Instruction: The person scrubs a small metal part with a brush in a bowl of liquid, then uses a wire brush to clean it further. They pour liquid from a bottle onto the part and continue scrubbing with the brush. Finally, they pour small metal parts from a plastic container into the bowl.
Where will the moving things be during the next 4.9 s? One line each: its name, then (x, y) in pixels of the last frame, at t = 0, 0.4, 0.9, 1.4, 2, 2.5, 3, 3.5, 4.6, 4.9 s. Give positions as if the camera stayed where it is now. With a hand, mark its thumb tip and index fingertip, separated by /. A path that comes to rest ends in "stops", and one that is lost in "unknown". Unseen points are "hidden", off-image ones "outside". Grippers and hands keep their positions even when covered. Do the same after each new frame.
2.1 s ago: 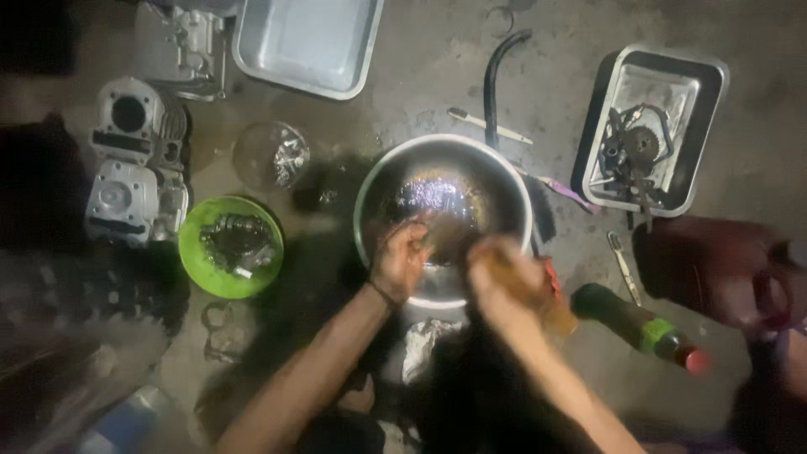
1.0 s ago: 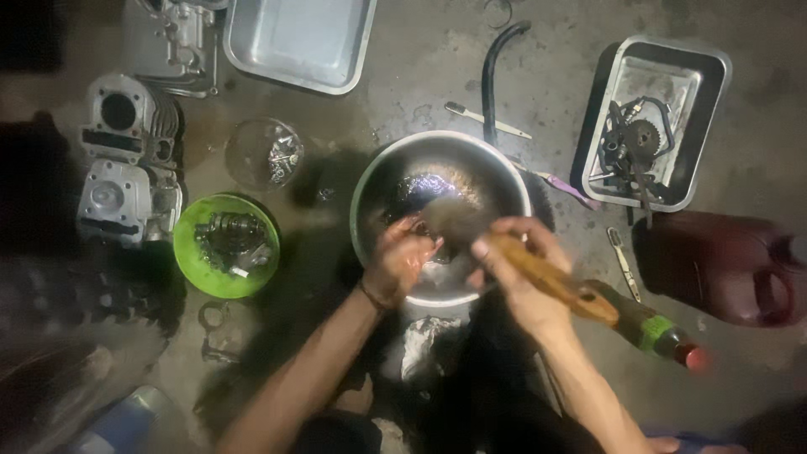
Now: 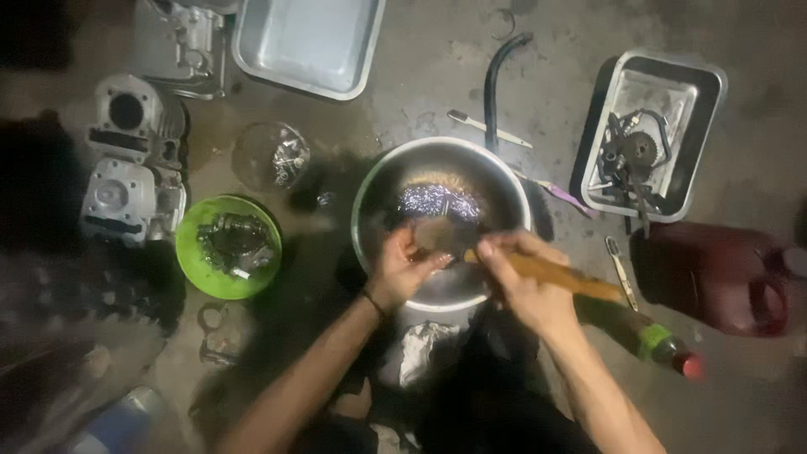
wooden-handled paintbrush: (517, 262) (541, 246) (553, 262) (529, 275) (535, 249) (517, 215) stops
green plastic bottle with red cap: (638, 332) (638, 332) (638, 332) (638, 332) (638, 332) (617, 318) (680, 281) (684, 315) (693, 376) (690, 368)
dark metal engine part with bolt holes: (426, 246) (425, 244) (430, 252) (433, 239) (422, 246) (430, 231) (433, 227) (449, 234) (457, 241) (457, 241)
left hand: (451, 256)/(437, 227) (439, 261)/(439, 248) (422, 253)/(420, 221) (444, 269)/(437, 209) (417, 234)/(419, 242) (421, 221)/(436, 211) (426, 216)/(447, 199) (439, 227)/(455, 209) (467, 265)/(446, 226) (465, 263)/(461, 224)
right hand: (474, 249)/(481, 253) (502, 227)/(512, 239) (516, 241)/(510, 254) (467, 258)/(480, 267) (496, 231)/(501, 225) (612, 314)/(618, 264) (690, 300)/(684, 305) outside/(745, 319) (671, 421)/(720, 385) outside/(712, 368)

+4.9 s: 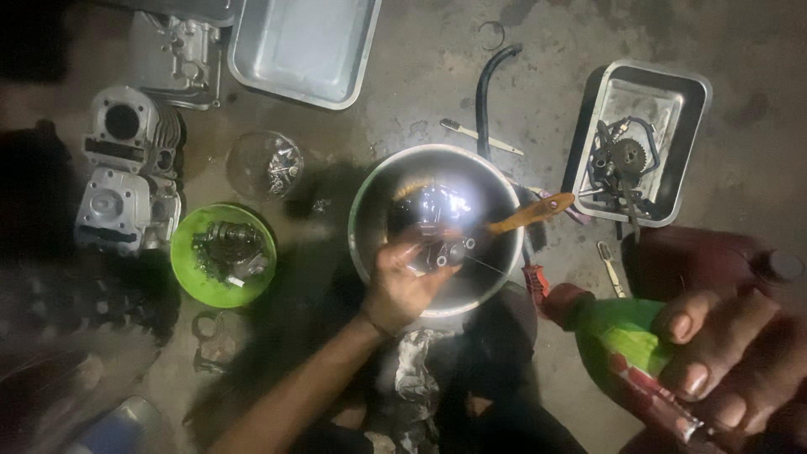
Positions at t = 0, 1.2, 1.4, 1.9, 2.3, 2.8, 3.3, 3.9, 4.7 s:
wooden-handled paintbrush: (511, 222) (511, 222) (511, 222) (511, 222) (511, 222) (511, 222) (511, 222) (511, 222) (473, 252)
green plastic bottle with red cap: (675, 372) (644, 373) (639, 366) (719, 223) (636, 320) (617, 331) (632, 341) stops
dark metal engine part with bolt holes: (449, 250) (454, 253) (453, 254) (434, 252) (433, 256) (448, 267) (617, 217) (675, 139) (658, 180)
left hand: (457, 271)/(452, 233) (460, 266)/(460, 243) (458, 262)/(462, 244) (427, 241)/(434, 238) (422, 244)/(425, 234) (435, 259)/(435, 249) (437, 225)/(425, 220) (424, 244)/(428, 233) (439, 254)/(433, 235)
right hand: outside/(696, 372) (725, 408)/(734, 403) (709, 409)/(730, 397) (796, 285)/(754, 207) (623, 294)/(632, 302) (599, 316)/(607, 303) (576, 226)/(595, 210) (639, 129)/(655, 142) (463, 275)/(460, 252)

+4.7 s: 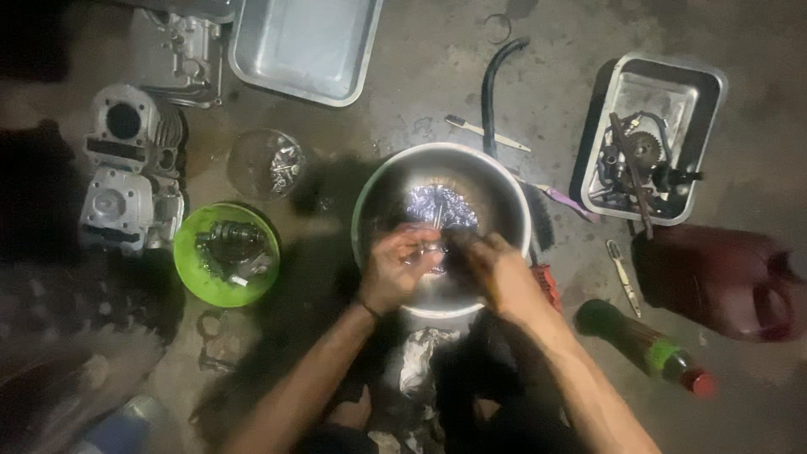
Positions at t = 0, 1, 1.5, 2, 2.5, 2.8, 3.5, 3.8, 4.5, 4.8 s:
wooden-handled paintbrush: (477, 250) (509, 252) (527, 246) (504, 228) stops
red-handled wire brush: (538, 250) (538, 250) (538, 250) (536, 258) (598, 228) (624, 210) (589, 235) (581, 274) (588, 244) (554, 306)
small metal engine valve: (426, 250) (406, 254) (412, 244) (444, 258) (447, 263) (456, 275) (475, 293) (465, 304) (469, 294) (470, 308)
left hand: (442, 251)/(436, 232) (419, 257)/(412, 213) (424, 250)/(407, 216) (469, 254)/(450, 237) (464, 274)/(454, 255) (463, 279)/(459, 258) (465, 292)/(470, 282) (466, 301)/(478, 279) (466, 296)/(465, 286) (468, 303)/(468, 296)
right hand: (467, 273)/(464, 249) (466, 240)/(475, 248) (485, 228)/(492, 234) (545, 272)/(560, 265) (581, 266)/(602, 258) (662, 232)/(624, 241) (615, 209)/(605, 232) (603, 226)/(623, 248) (604, 212)/(612, 226) (589, 237)/(596, 254)

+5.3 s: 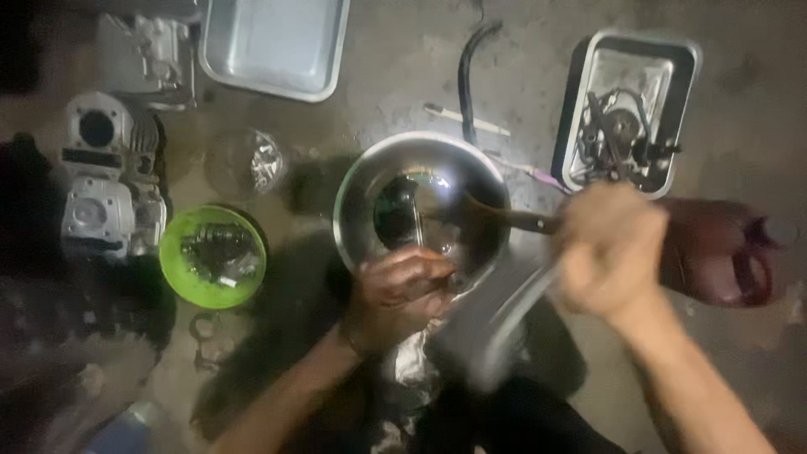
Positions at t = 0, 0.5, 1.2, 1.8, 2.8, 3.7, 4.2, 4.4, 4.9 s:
red-handled wire brush: (530, 290) (575, 197) (542, 229) (536, 248) (545, 233) (545, 224) (531, 254) (533, 208) (528, 222)
small metal engine valve: (450, 285) (437, 262) (451, 274) (448, 274) (449, 279) (447, 287) (451, 283) (444, 260) (436, 270)
left hand: (455, 295)/(448, 288) (449, 279)/(431, 228) (466, 287)/(452, 236) (461, 301)/(455, 252) (440, 307)/(444, 248) (462, 307)/(454, 269) (447, 300)/(451, 249) (459, 281)/(443, 236) (454, 281)/(446, 234)
right hand: (584, 225)/(575, 244) (625, 188)/(620, 219) (576, 213)/(575, 227) (583, 220)/(585, 250) (577, 212)/(581, 219) (597, 207)/(604, 233) (580, 209)/(585, 242) (580, 189)/(564, 212) (581, 198)/(570, 207)

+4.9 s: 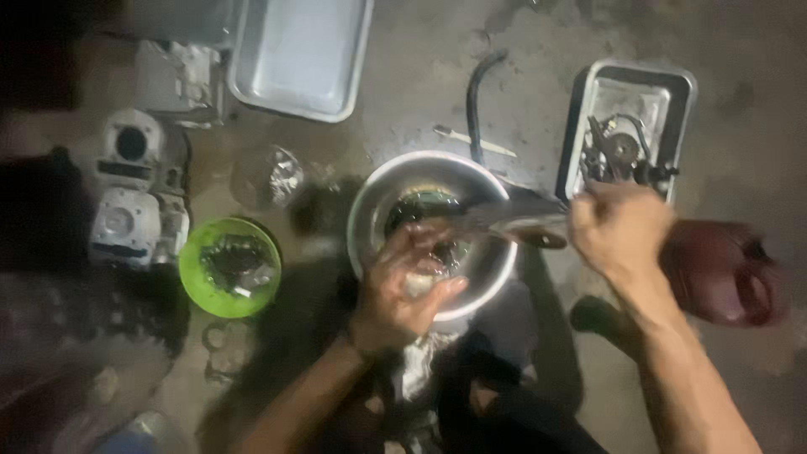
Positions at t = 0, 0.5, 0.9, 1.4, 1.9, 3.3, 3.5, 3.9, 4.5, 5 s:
red-handled wire brush: (530, 223) (539, 228) (516, 253) (504, 306) (574, 221) (553, 239) (555, 231) (560, 236) (567, 239) (549, 262)
small metal engine valve: (443, 267) (454, 272) (463, 285) (448, 299) (461, 279) (464, 282) (466, 281) (468, 283) (464, 279) (464, 297)
left hand: (460, 278)/(452, 233) (467, 286)/(454, 268) (471, 298)/(468, 260) (469, 298)/(473, 250) (478, 306)/(468, 261) (469, 298)/(480, 269) (471, 300)/(478, 267) (472, 303)/(481, 264) (461, 280)/(475, 270) (468, 303)/(478, 290)
right hand: (580, 199)/(570, 209) (580, 213)/(582, 238) (561, 225)/(558, 243) (563, 241)/(558, 256) (624, 212)/(631, 242) (589, 230)/(586, 262) (584, 223)/(579, 249) (590, 227)/(586, 257) (600, 219)/(598, 260) (577, 212)/(601, 229)

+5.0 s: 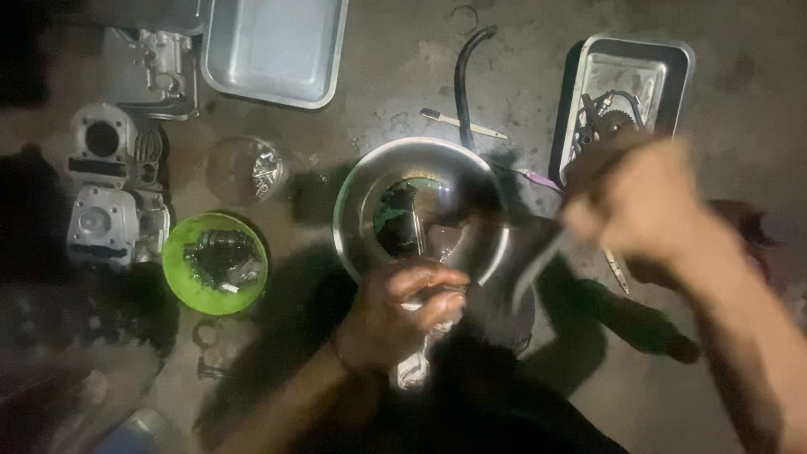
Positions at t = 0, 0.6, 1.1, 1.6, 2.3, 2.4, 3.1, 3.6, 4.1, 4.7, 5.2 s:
red-handled wire brush: (545, 259) (525, 341) (569, 216) (526, 332) (534, 310) (522, 280) (517, 322) (563, 294) (549, 234) (537, 345) (542, 243)
small metal engine valve: (456, 296) (470, 298) (467, 300) (468, 303) (456, 298) (451, 307) (467, 312) (465, 298) (468, 311) (476, 316) (451, 299)
left hand: (460, 303)/(470, 289) (464, 305)/(473, 293) (463, 301)/(470, 303) (462, 300)/(470, 301) (455, 297)/(459, 310) (455, 299)/(462, 308) (458, 293)/(453, 317) (465, 308)/(470, 296) (463, 316)/(469, 310) (462, 311)/(468, 302) (441, 300)/(452, 293)
right hand: (573, 206)/(599, 224) (562, 244)/(578, 258) (608, 172)/(619, 189) (566, 235)/(585, 250) (578, 225)/(591, 244) (557, 228)/(565, 234) (543, 251)/(558, 253) (603, 232)/(616, 248) (596, 196)/(614, 214) (572, 251)/(588, 272) (567, 219)/(585, 242)

